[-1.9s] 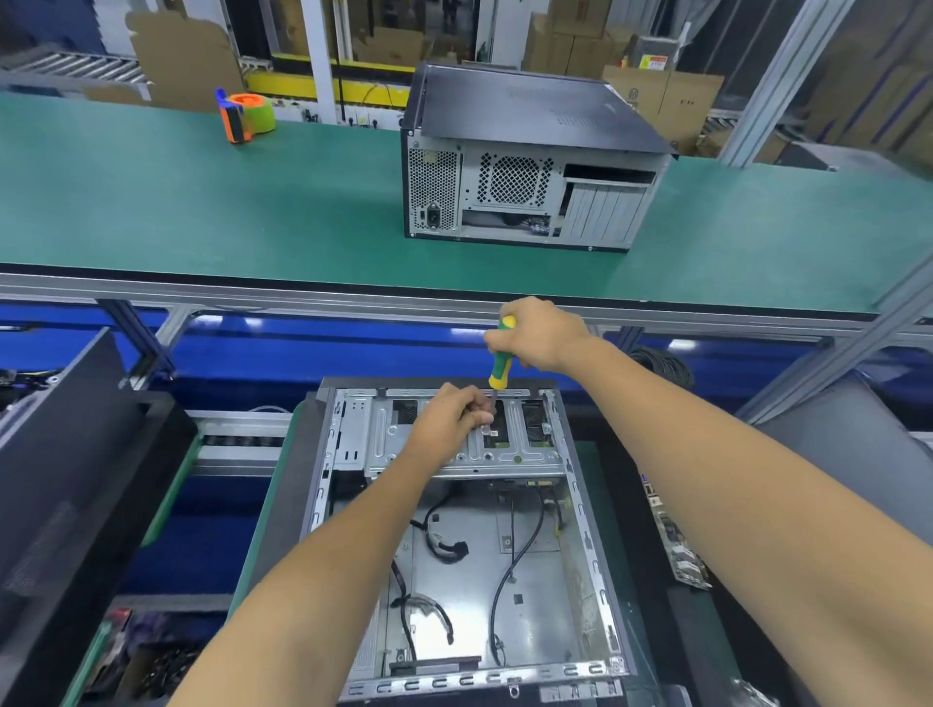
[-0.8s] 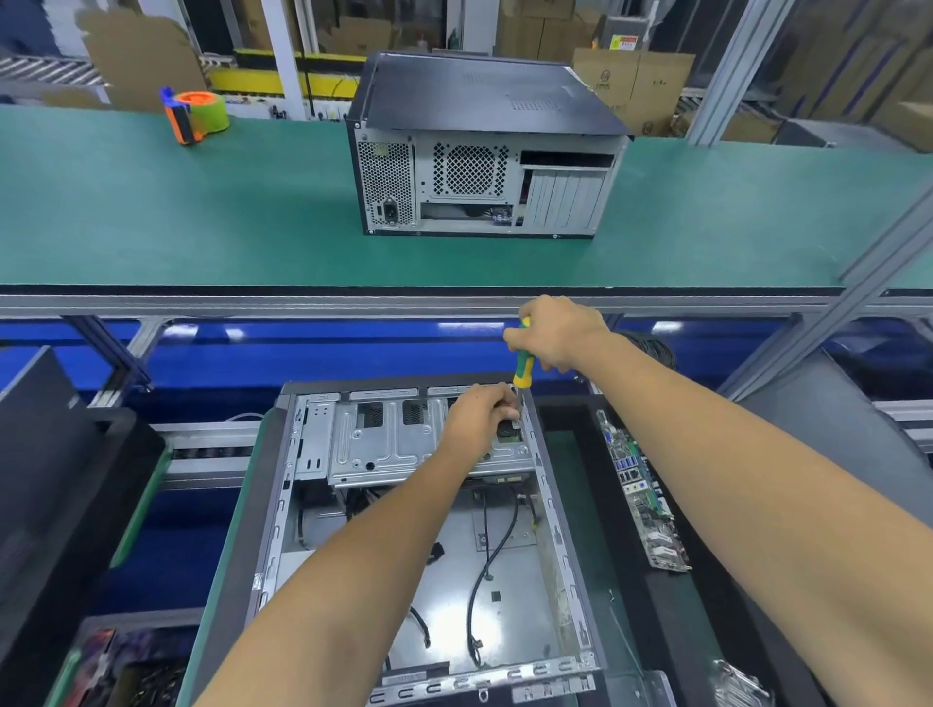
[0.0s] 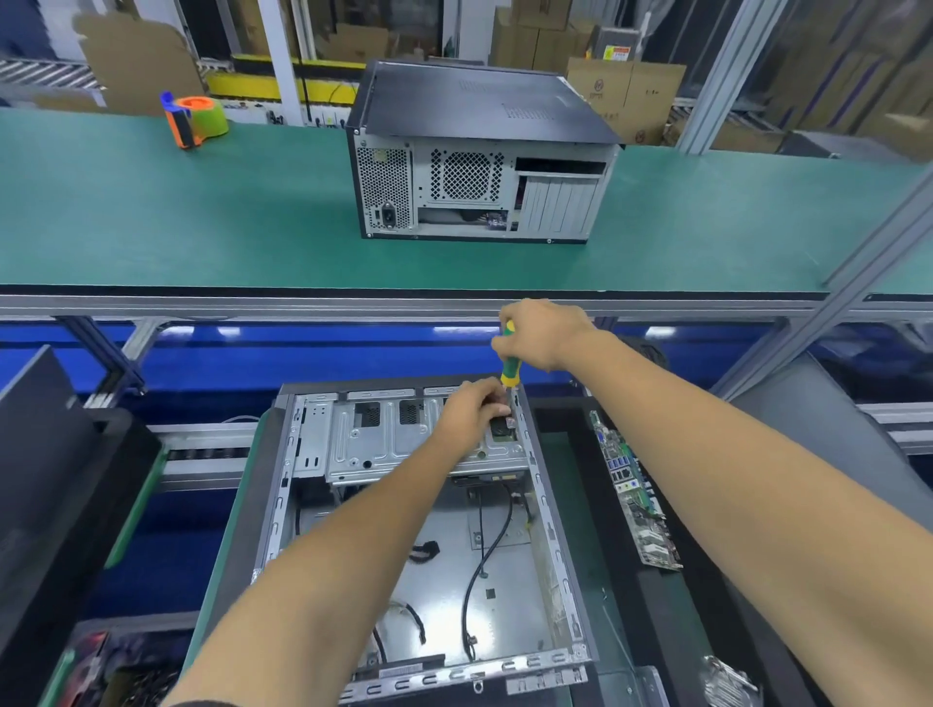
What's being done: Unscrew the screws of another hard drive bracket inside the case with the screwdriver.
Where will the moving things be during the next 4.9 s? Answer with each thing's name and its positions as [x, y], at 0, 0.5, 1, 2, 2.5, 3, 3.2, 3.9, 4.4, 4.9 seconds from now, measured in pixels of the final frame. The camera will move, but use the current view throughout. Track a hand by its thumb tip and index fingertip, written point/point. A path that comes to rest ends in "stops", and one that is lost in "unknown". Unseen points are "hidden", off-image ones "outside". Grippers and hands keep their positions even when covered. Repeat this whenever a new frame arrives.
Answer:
green and yellow screwdriver: [510, 372] [469, 396] [461, 402] [452, 407] [453, 405] [456, 406] [458, 406] [456, 413] stops
left hand: [503, 410]/[498, 409] [461, 440]/[452, 440] [453, 446]/[447, 448] [443, 440]/[448, 447] [446, 440]/[446, 446] [450, 442]/[447, 446] [452, 444]/[448, 448] [454, 451]/[447, 449] [460, 462]/[451, 450] [461, 465]/[448, 451]
right hand: [502, 344]/[514, 346] [463, 365]/[475, 376] [452, 370]/[466, 378] [436, 365]/[464, 370] [440, 362]/[466, 365] [448, 362]/[472, 369] [450, 365]/[473, 374] [455, 389]/[461, 383] [447, 374]/[465, 382] [450, 409]/[441, 395]

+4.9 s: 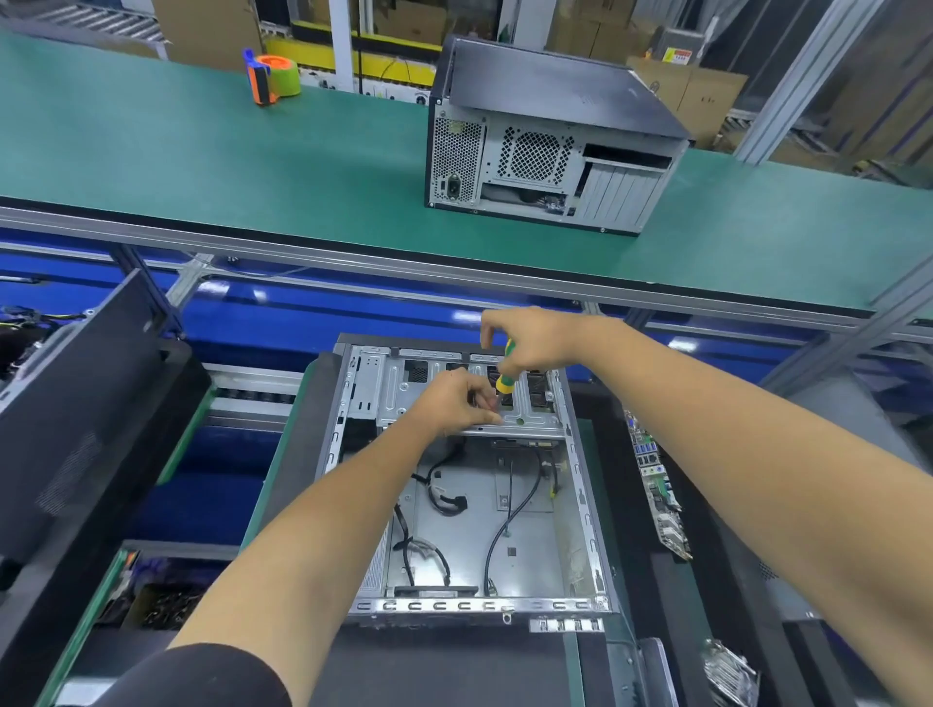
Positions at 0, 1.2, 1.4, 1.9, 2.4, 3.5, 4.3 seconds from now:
right hand: [506, 368]/[498, 355] [484, 348]/[498, 361] [493, 356]/[500, 359] [504, 375]/[486, 371] [499, 355]/[506, 363] [498, 353]/[498, 340] [494, 346]/[501, 350]

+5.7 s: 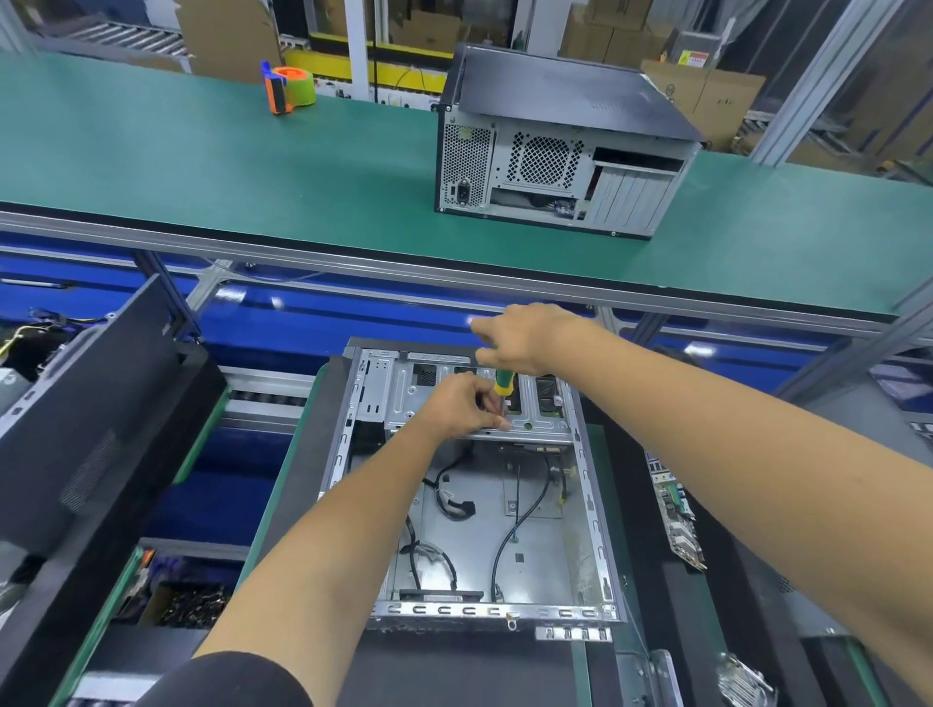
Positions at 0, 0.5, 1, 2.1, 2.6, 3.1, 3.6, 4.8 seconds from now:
green and yellow screwdriver: [504, 380] [509, 379] [511, 379] [515, 378] [507, 379] [506, 380] [513, 374] [527, 364]
left hand: [509, 431]/[497, 419] [509, 434]/[500, 418] [510, 434]/[500, 417] [510, 433]/[498, 417] [507, 434]/[498, 416] [494, 402]/[494, 395] [492, 400]/[494, 393] [499, 425]/[499, 413]
right hand: [483, 351]/[492, 344] [495, 340]/[509, 344] [523, 361]/[503, 364] [514, 340]/[521, 348] [494, 345]/[508, 353] [503, 352]/[498, 355] [534, 361]/[510, 359] [530, 341]/[533, 326]

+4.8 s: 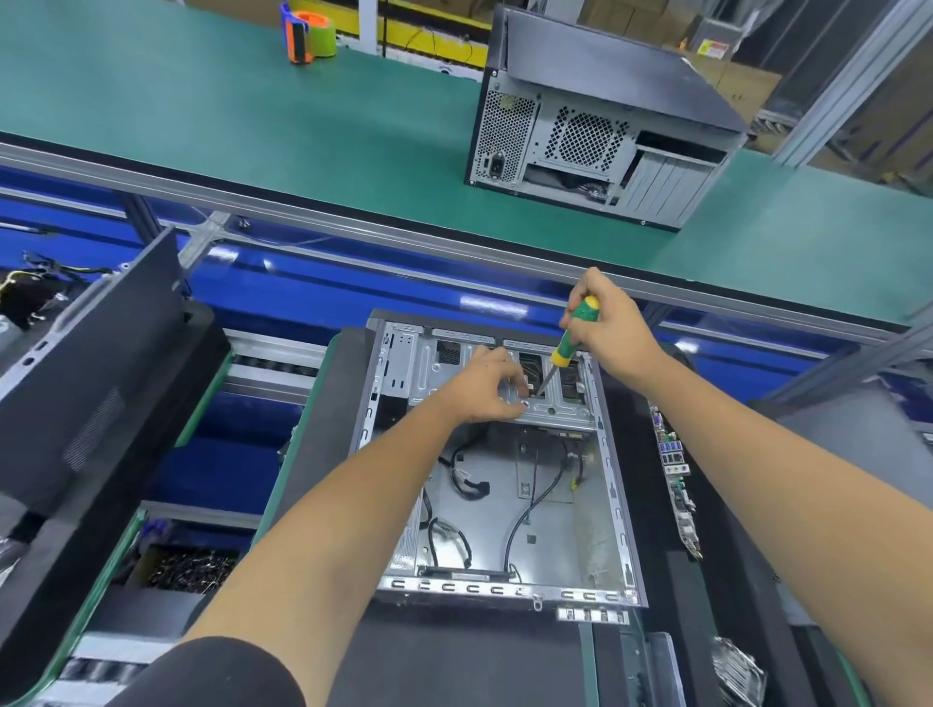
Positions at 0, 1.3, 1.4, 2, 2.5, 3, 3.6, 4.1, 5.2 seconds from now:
green and yellow screwdriver: [566, 348] [601, 433] [601, 434] [600, 434] [611, 412] [590, 360] [550, 350] [550, 353] [547, 362]
right hand: [570, 326]/[576, 311] [629, 441]/[648, 434] [629, 441]/[648, 434] [629, 437]/[646, 433] [638, 410]/[658, 397] [614, 339]/[631, 325] [553, 325]/[559, 311] [551, 330]/[557, 315] [556, 338]/[554, 346]

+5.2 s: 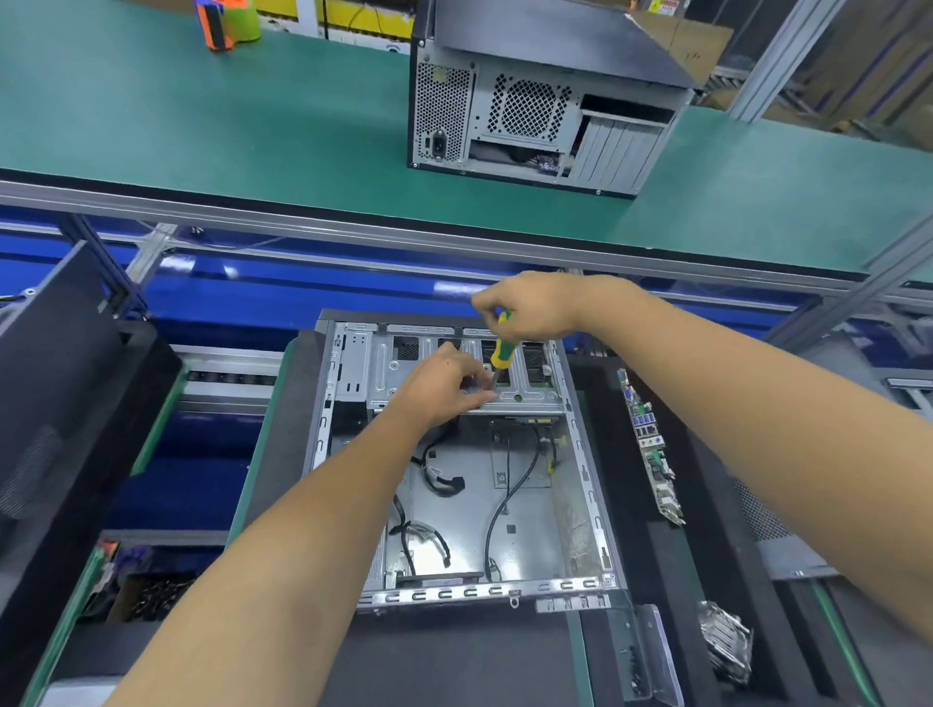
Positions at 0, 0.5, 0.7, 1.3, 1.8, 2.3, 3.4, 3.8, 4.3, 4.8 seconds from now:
right hand: [510, 324]/[508, 333] [522, 327]/[502, 342] [500, 312]/[513, 318] [528, 330]/[515, 329] [506, 332]/[505, 323] [501, 323]/[512, 317] [510, 320]/[502, 313] [508, 318]/[501, 312] [514, 335]/[481, 322] [503, 321]/[497, 303]

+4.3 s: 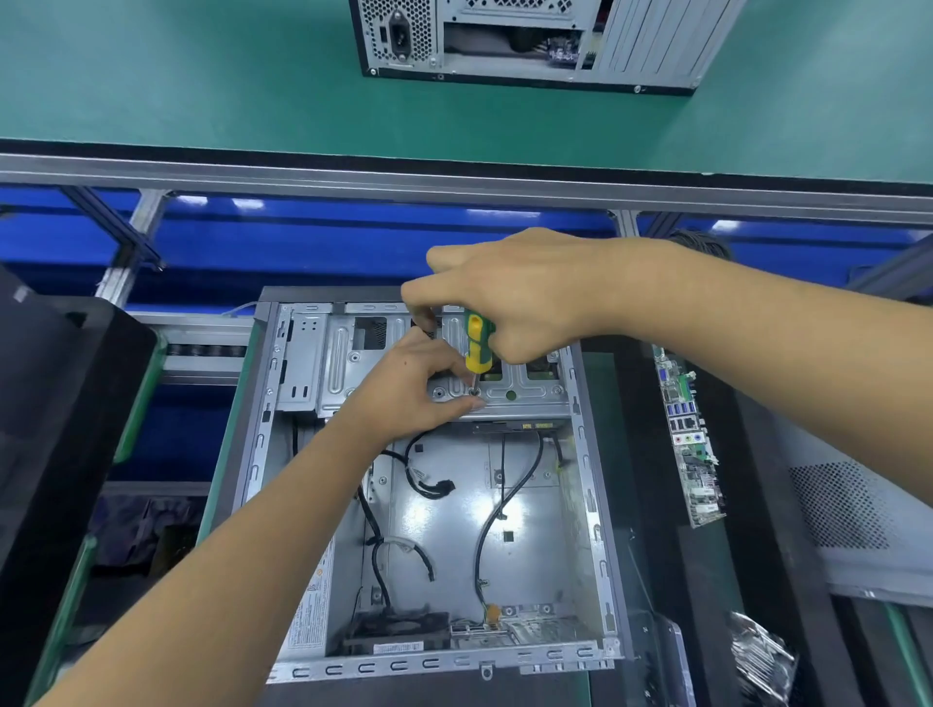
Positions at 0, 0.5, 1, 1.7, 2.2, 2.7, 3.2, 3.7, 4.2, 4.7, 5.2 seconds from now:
green and yellow screwdriver: [478, 347] [484, 348] [496, 332] [535, 354] [559, 364] [582, 436] [573, 426] [686, 504] [681, 513] [614, 491] [554, 392]
left hand: [483, 400]/[470, 383] [483, 400]/[472, 383] [482, 401]/[471, 381] [476, 393]/[465, 386] [463, 371]/[464, 371] [501, 400]/[488, 389] [613, 451]/[596, 436] [681, 563]/[736, 549] [694, 570]/[705, 550] [604, 509]/[631, 457] [575, 441]/[568, 341]
right hand: [484, 339]/[436, 321] [470, 317]/[461, 291] [494, 296]/[504, 283] [540, 318]/[551, 310] [600, 350]/[608, 350] [596, 456]/[589, 449] [626, 476]/[618, 455] [679, 506]/[663, 480] [637, 615]/[623, 631] [652, 518]/[651, 491] [572, 405]/[580, 346]

